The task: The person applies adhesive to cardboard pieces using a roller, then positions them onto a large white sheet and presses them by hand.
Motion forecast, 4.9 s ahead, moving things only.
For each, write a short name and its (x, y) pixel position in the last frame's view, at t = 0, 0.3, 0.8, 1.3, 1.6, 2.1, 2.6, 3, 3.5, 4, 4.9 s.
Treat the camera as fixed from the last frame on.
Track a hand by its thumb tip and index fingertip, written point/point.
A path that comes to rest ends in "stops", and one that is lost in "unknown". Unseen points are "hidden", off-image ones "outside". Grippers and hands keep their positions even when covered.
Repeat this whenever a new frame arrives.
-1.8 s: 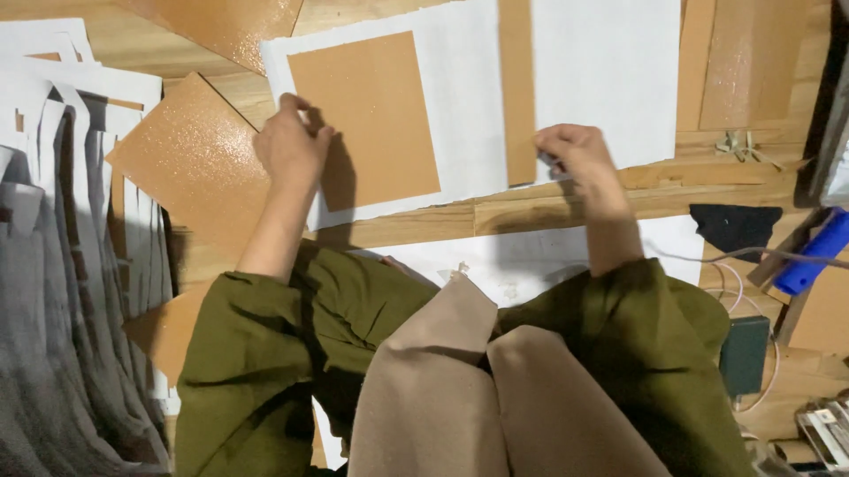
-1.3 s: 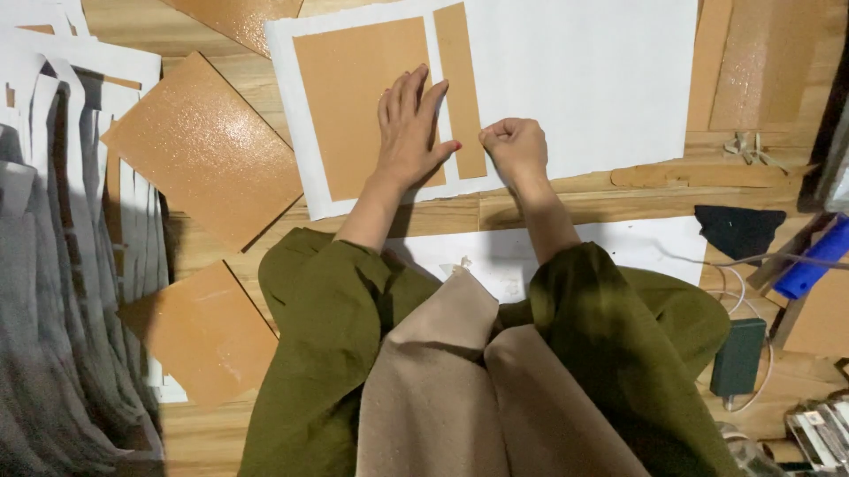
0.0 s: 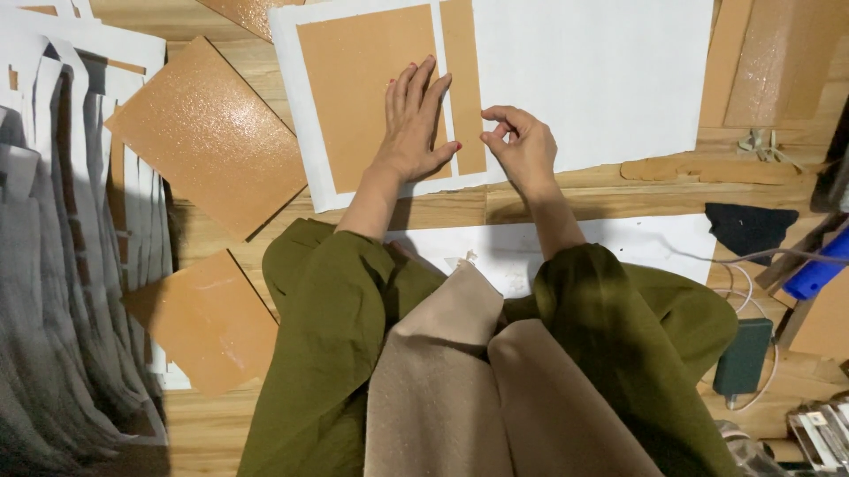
narrow cardboard strip: hidden hidden hidden hidden (762, 28) (810, 21) (582, 55) (495, 67) stops
left hand: (459, 146)/(448, 77) (460, 146)/(447, 78) (459, 147)/(446, 79) (459, 148)/(450, 82) (458, 146)/(449, 80) (459, 148)/(449, 81) (460, 140)/(447, 76) (487, 135)/(476, 68) stops
right hand: (485, 135)/(484, 116) (484, 134)/(483, 115) (484, 135)/(481, 115) (662, 71)/(664, 61) (720, 71)/(754, 86) (751, 71)/(782, 83) (608, 117)/(595, 112) (516, 120)/(512, 127) (517, 123)/(516, 100) stops

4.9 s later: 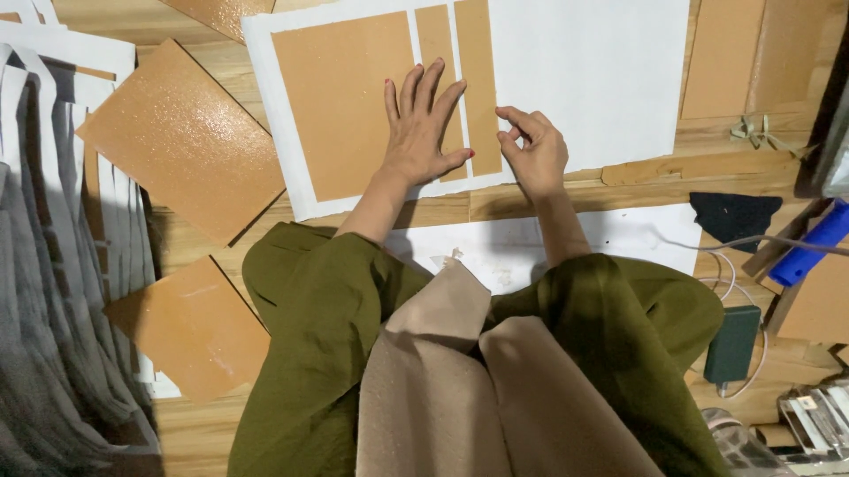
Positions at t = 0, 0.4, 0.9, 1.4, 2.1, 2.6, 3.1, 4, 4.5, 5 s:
brown cardboard panel: (219, 7) (219, 7) outside outside outside (574, 47) (563, 51) (564, 55) (555, 58) (553, 61)
left hand: (475, 153)/(463, 85) (478, 151)/(463, 82) (208, 22)/(198, 28) outside (521, 27)/outside (508, 128)/(492, 62) (503, 136)/(496, 67) (500, 137)/(497, 65) (492, 140)/(488, 70) (493, 142)/(488, 42)
right hand: (503, 135)/(498, 111) (509, 135)/(500, 111) (519, 146)/(507, 125) (530, 114)/(525, 98) (681, 20)/(685, 23) (628, 91)/(634, 89) (612, 95)/(628, 85) (608, 97)/(623, 92) (603, 108)/(618, 79) (605, 114)/(606, 59)

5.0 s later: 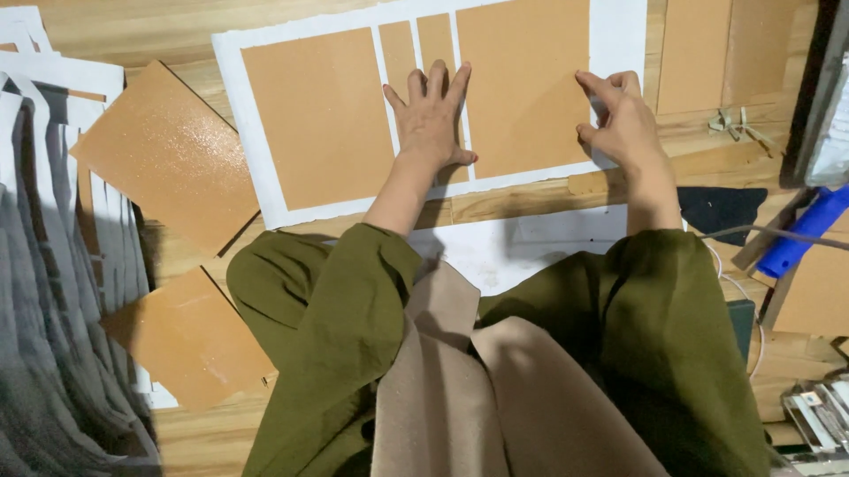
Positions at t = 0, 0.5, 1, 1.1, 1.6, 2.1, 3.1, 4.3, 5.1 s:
left hand: (476, 161)/(466, 67) (474, 159)/(467, 64) (475, 158)/(463, 62) (475, 159)/(463, 62) (474, 159)/(463, 61) (477, 158)/(465, 61) (200, 180)/(178, 173) (468, 108)/(465, 33) (464, 129)/(469, 43)
right hand: (584, 130)/(581, 77) (583, 135)/(582, 73) (579, 133)/(589, 62) (578, 133)/(587, 63) (577, 133)/(586, 63) (583, 134)/(588, 64) (583, 112)/(603, 83) (525, 79)/(557, 30) (518, 108)/(550, 65)

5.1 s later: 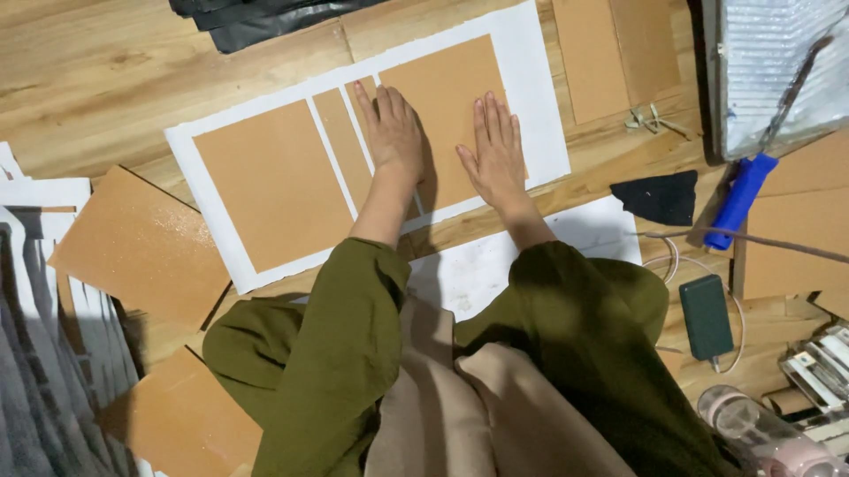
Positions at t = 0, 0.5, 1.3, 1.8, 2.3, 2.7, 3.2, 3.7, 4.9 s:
large white sheet: (378, 148) (378, 148) (378, 148) (378, 148) (378, 148) (378, 148) (378, 148) (378, 148) (260, 89)
brown cardboard panel: (272, 184) (272, 184) (272, 184) (272, 184) (272, 184) (272, 184) (272, 184) (272, 184) (106, 144)
narrow cardboard strip: (349, 156) (349, 156) (349, 156) (349, 156) (349, 156) (349, 156) (349, 156) (349, 156) (219, 110)
narrow cardboard strip: (381, 148) (381, 148) (381, 148) (381, 148) (381, 148) (381, 148) (381, 148) (381, 148) (271, 94)
brown cardboard panel: (454, 126) (454, 126) (454, 126) (454, 126) (454, 126) (454, 126) (454, 126) (454, 126) (365, 77)
left hand: (416, 172)/(402, 97) (416, 178)/(406, 116) (360, 157)/(344, 121) (356, 162)/(342, 127) (371, 153)/(342, 116) (431, 151)/(393, 112) (459, 154)/(428, 112) (275, 196)/(246, 181) outside
right hand: (458, 144)/(477, 102) (459, 132)/(489, 89) (415, 136)/(424, 91) (395, 162)/(401, 110) (455, 127)/(473, 79) (454, 114)/(475, 69) (466, 129)/(486, 86) (581, 134)/(590, 120) (542, 59)/(546, 30)

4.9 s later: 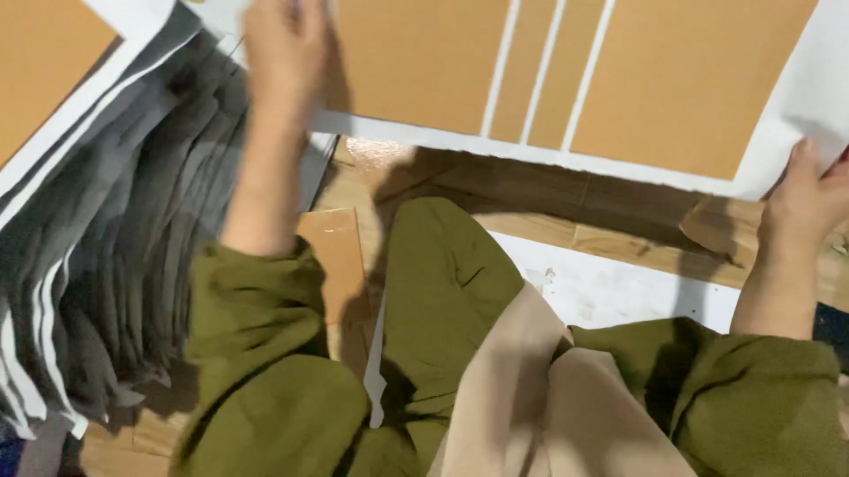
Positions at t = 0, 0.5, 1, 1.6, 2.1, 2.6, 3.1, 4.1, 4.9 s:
brown cardboard panel: (378, 159) (378, 159) (378, 159) (378, 159) (378, 159) (378, 159) (378, 159) (342, 140) (580, 101)
large white sheet: hidden hidden hidden (706, 37) outside (552, 114) (609, 174) (598, 162) (598, 162)
right hand: (800, 147)/(822, 125) (417, 65)/(414, 9) (581, 260)/(578, 252) (694, 221)/(740, 198) (700, 217)/(741, 198) (737, 183)/(747, 187) (692, 205)/(734, 183) (518, 232)/(535, 198) (558, 138)/(558, 143)

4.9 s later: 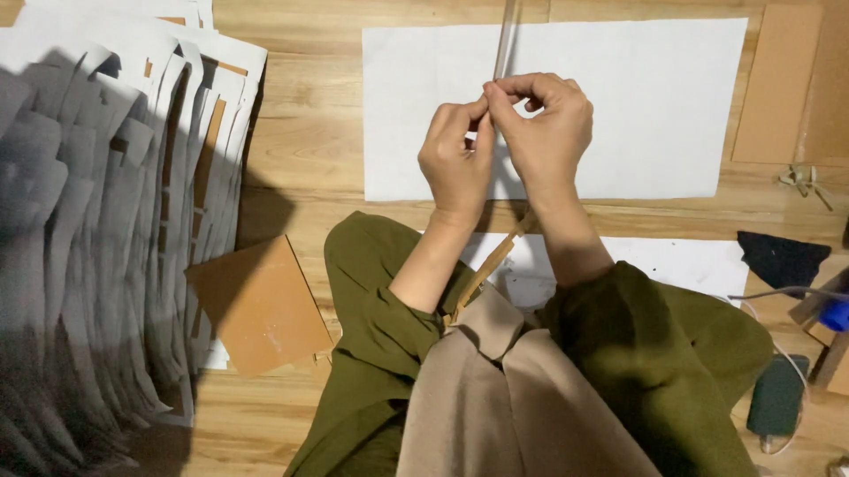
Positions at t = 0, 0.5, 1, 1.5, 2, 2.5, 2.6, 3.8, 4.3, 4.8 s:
brown cardboard panel: (505, 46) (481, 71) (445, 122) (442, 125) (444, 127) (436, 112) stops
torn brown tape scrap: (486, 270) (486, 270) (486, 270) (486, 270) (486, 270) (450, 285) (510, 294) hidden hidden hidden
narrow cardboard strip: hidden hidden hidden hidden hidden hidden hidden hidden (810, 81) (846, 83)
left hand: (483, 111)/(489, 111) (391, 111)/(375, 94) (387, 143)/(386, 140) (386, 147)/(386, 144) (387, 144)/(385, 143) (535, 298)/(523, 263) (505, 309)/(500, 285) (344, 189)/(338, 175) (470, 140)/(458, 112) (455, 123)/(441, 103)
right hand: (493, 88)/(494, 94) (563, 72)/(557, 78) (502, 124)/(502, 125) (499, 127)/(504, 129) (501, 129)/(505, 130) (503, 111)/(499, 109) (507, 110)/(505, 102) (642, 114)/(645, 102) (776, 128)/(824, 130) (789, 140)/(823, 146)

